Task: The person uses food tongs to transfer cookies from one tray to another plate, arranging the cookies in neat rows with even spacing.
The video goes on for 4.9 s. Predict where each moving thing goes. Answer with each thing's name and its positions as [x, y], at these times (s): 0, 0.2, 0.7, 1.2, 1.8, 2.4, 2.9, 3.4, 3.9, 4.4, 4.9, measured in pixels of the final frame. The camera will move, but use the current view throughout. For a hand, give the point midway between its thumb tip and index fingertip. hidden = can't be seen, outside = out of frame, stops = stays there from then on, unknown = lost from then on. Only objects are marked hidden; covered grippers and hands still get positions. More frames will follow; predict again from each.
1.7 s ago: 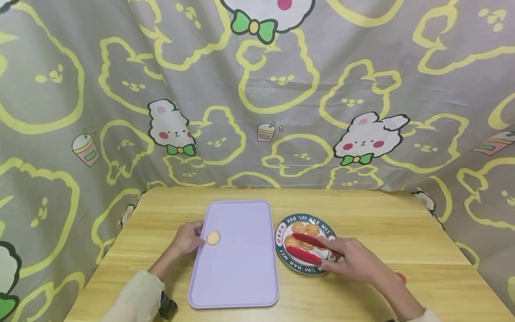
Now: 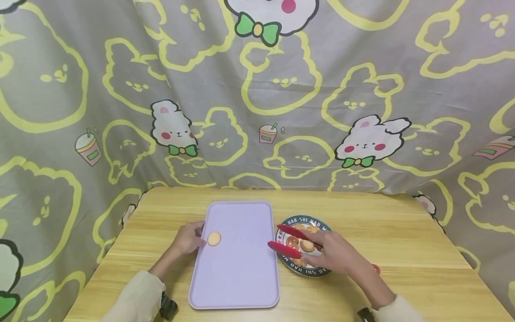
red food tongs: [312, 248] [299, 244] [270, 240] [251, 244] [243, 245] [248, 244] [265, 242] [294, 246] [325, 253] [351, 265] [360, 272]
round pale cookie: [214, 239] [214, 239] [214, 239] [214, 239] [214, 239] [219, 237] [235, 234] [261, 235] [288, 239] [308, 244] [308, 244]
right hand: [302, 247] [288, 242] [257, 240] [238, 243] [230, 244] [236, 244] [254, 242] [284, 245] [314, 252] [338, 261] [346, 268]

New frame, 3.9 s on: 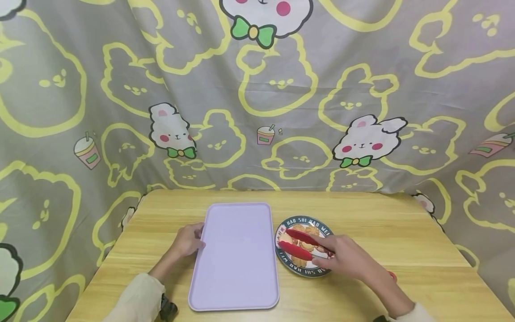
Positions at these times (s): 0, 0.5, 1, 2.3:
red food tongs: [323, 252] [349, 265] [358, 271] [370, 242]
round pale cookie: [286, 239] [306, 244] stops
right hand: [312, 251] [337, 261] [345, 268] [368, 230]

